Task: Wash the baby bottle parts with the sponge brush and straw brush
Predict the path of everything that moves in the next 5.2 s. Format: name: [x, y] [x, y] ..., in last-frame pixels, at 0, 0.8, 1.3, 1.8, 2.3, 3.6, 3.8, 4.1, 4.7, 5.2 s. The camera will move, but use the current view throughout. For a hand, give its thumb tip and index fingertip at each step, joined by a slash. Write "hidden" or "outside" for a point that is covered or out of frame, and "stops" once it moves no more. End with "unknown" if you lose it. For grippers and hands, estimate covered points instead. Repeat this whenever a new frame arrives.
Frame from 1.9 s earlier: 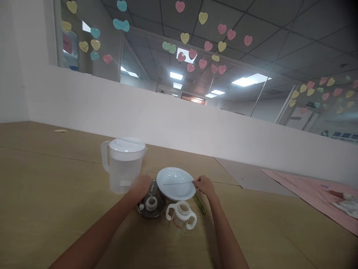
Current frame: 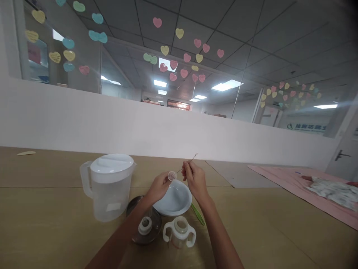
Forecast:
thin wire straw brush: [186, 164] [185, 166] [186, 174] [181, 176] [236, 164] [170, 203] stops
bottle straw with disc and weighted ball: [172, 178] [176, 181] [179, 187] [175, 187] [171, 193] [178, 191] [177, 197] [177, 194] [181, 205] [175, 206]
bottle nipple with white collar: [145, 225] [145, 225] [145, 225] [145, 225] [145, 225] [145, 225] [145, 225] [145, 225] [148, 220] [159, 197]
left hand: [174, 178]/[176, 180] [178, 180]/[181, 186] [180, 187]/[182, 193] [182, 181]/[184, 185] [174, 186]/[174, 193] [152, 211]/[150, 211] [151, 213]/[150, 211] [149, 222]/[150, 217] [144, 217]/[146, 216] [156, 191]/[158, 198]
right hand: [185, 162]/[183, 171] [179, 168]/[179, 177] [191, 166]/[188, 171] [183, 172]/[184, 179] [237, 163]/[235, 163] [179, 189]/[177, 189] [181, 199]/[178, 200] [180, 193]/[178, 193] [179, 200]/[175, 201] [176, 210]/[173, 209]

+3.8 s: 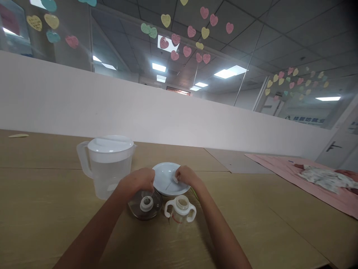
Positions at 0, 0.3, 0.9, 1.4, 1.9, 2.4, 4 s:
bottle straw with disc and weighted ball: [176, 179] [177, 175] [184, 182] [177, 183] [176, 206] [176, 206] hidden
bottle nipple with white collar: [147, 203] [147, 203] [149, 198] [160, 176] [170, 164] [181, 164] [200, 154]
left hand: [151, 191]/[151, 190] [149, 200]/[151, 195] [144, 195]/[146, 194] [157, 170]/[159, 177] [167, 161]/[168, 165] [175, 157]/[177, 159] [187, 213]/[190, 212]
right hand: [180, 181]/[177, 182] [179, 175]/[178, 176] [181, 178]/[176, 180] [178, 188]/[174, 187] [176, 180]/[173, 152] [173, 161]/[178, 144] [190, 151]/[195, 160]

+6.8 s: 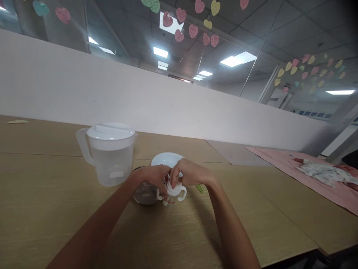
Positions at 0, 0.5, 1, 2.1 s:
left hand: [167, 200]/[171, 186] [166, 198]/[167, 189] [164, 197]/[166, 191] unknown
right hand: [178, 183]/[172, 190] [175, 181]/[172, 182] [176, 171]/[175, 172] [177, 168]/[177, 159]

